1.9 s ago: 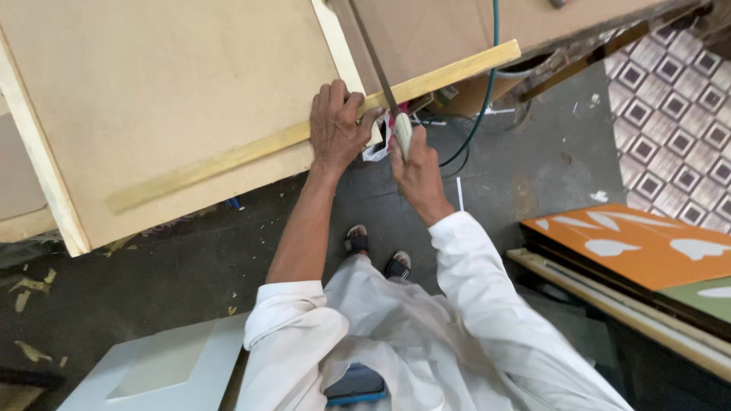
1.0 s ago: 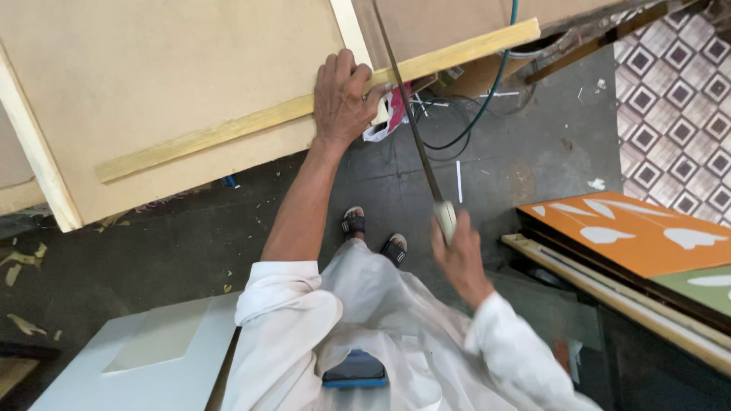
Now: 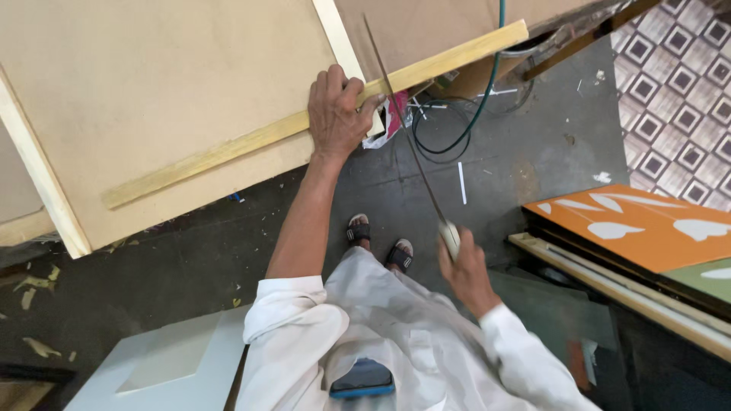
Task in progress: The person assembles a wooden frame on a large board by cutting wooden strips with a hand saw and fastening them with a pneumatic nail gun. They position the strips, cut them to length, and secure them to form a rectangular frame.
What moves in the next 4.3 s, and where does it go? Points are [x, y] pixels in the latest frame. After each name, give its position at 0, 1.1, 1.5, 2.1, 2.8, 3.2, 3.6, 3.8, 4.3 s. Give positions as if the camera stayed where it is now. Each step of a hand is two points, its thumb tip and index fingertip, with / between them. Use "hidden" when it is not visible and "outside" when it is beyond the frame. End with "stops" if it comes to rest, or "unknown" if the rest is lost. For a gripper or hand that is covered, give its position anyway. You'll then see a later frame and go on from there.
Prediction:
hand saw with white handle: [420, 169] [419, 158] [409, 130] [442, 110] outside stops
yellowish wooden strip: [291, 126] [293, 124] [295, 124] [248, 146] [291, 139] [246, 94] [244, 37] [241, 83] [241, 83]
left hand: [379, 102]/[358, 98] [384, 101]/[360, 98] [382, 96]/[359, 95] [382, 101]/[362, 88] [244, 131]/[222, 111] [209, 138]/[180, 133] [250, 87]/[226, 72] [397, 56]/[395, 61] [370, 119]/[389, 115]
right hand: [434, 223]/[446, 208] [425, 200]/[437, 189] [427, 198]/[440, 189] [451, 186]/[467, 177] outside outside outside outside [426, 25]/[429, 29]

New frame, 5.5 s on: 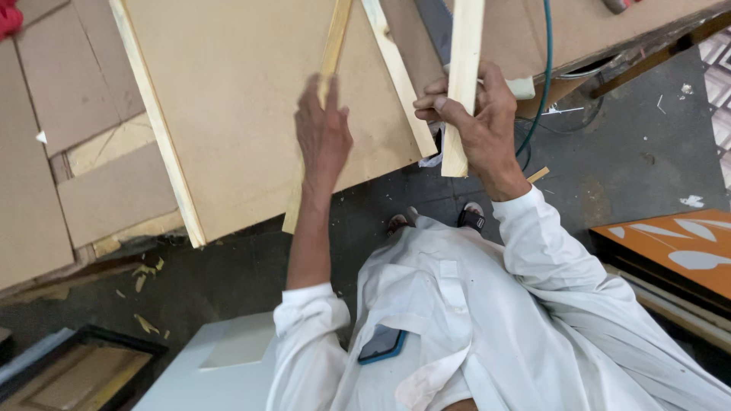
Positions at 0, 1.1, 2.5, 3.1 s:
yellowish wooden strip: [324, 89] [303, 178] outside outside
pale wooden strip: [467, 32] [549, 51] [512, 50] outside
left hand: [347, 116]/[334, 87] [307, 184]/[302, 170] outside outside
right hand: [438, 101]/[450, 75] [528, 109]/[533, 81] [507, 60]/[500, 79] [459, 67]/[476, 52]

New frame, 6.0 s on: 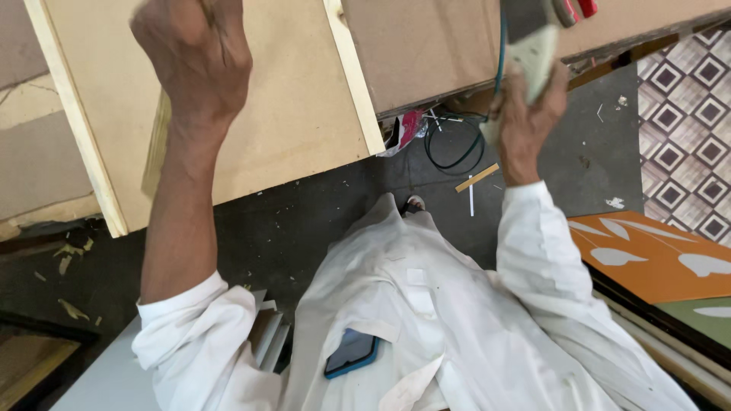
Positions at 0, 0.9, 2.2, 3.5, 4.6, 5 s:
hand saw with white handle: [529, 32] [459, 116] [415, 133] [411, 154] [408, 144] [413, 169]
pale wooden strip: hidden [327, 133] [291, 154] stops
right hand: [513, 69]/[526, 62] [428, 157]/[447, 149] [421, 189]/[435, 183] [419, 207]/[433, 199] [413, 200]/[427, 197] [419, 219]/[430, 212]

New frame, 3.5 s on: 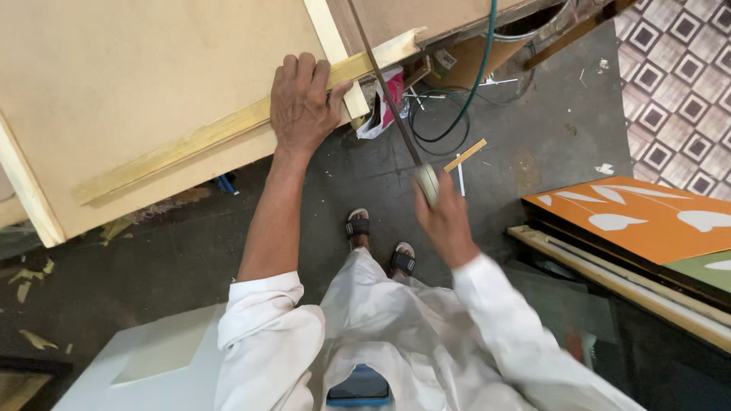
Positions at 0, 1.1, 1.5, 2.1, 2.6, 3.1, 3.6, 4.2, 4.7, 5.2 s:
hand saw with white handle: [396, 116] [391, 107] [399, 135] [362, 43] [390, 103] [403, 129] [365, 40] [400, 122] [366, 42] [413, 149]
right hand: [411, 176]/[427, 165] [404, 169]/[419, 164] [412, 191]/[424, 181] [389, 140]/[407, 135] [407, 174]/[420, 165] [412, 178]/[426, 171] [394, 144]/[408, 138] [413, 181]/[426, 175] [394, 143]/[409, 136] [418, 190]/[432, 180]

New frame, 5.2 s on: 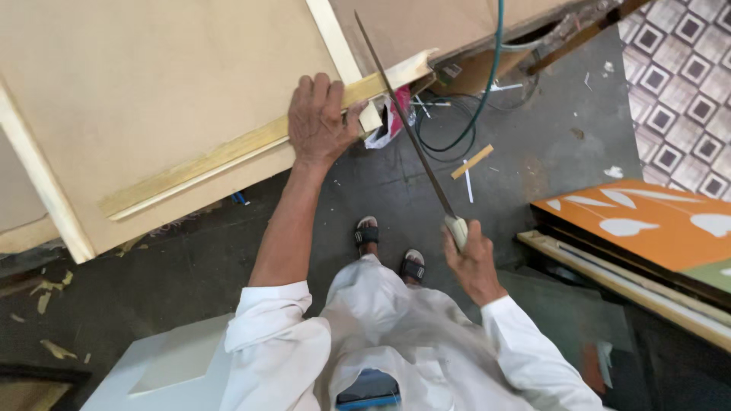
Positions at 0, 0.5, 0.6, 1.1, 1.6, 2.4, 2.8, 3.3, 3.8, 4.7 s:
hand saw with white handle: [423, 160] [376, 59] [388, 84] [412, 135] [408, 80] outside outside outside outside outside
yellowish wooden strip: [242, 146] [242, 147] [243, 145] [243, 147] [244, 149] [237, 153] [232, 161] [234, 165] [238, 159] [240, 150]
pale wooden strip: [272, 145] [270, 146] [272, 146] [272, 146] [250, 158] [243, 160] [239, 166] [242, 169] [246, 162] [240, 155]
left hand: [364, 103]/[340, 95] [363, 103]/[340, 97] [362, 104]/[339, 99] [365, 104]/[341, 97] [367, 108]/[344, 102] [356, 120]/[334, 103] [349, 128]/[328, 111] [344, 135]/[324, 113] [347, 131]/[324, 109] [351, 128]/[322, 104]
right hand: [428, 199]/[442, 189] [408, 157]/[423, 150] [407, 158]/[422, 146] [422, 186]/[436, 176] [426, 154]/[448, 146] outside outside outside outside [375, 25]/outside

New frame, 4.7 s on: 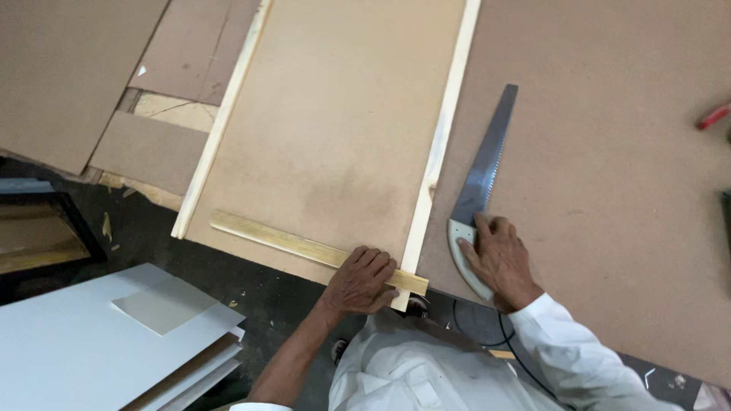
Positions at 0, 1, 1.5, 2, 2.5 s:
yellowish wooden strip: [318, 252] [322, 222] [322, 222] hidden hidden
pale wooden strip: [314, 260] [314, 239] hidden hidden hidden
left hand: [396, 296]/[390, 265] [357, 331]/[351, 309] outside [316, 390]/[330, 387] outside
right hand: [468, 236]/[485, 211] [353, 346]/[346, 327] [310, 368]/[317, 350] [317, 370]/[311, 352] [308, 358]/[302, 345]

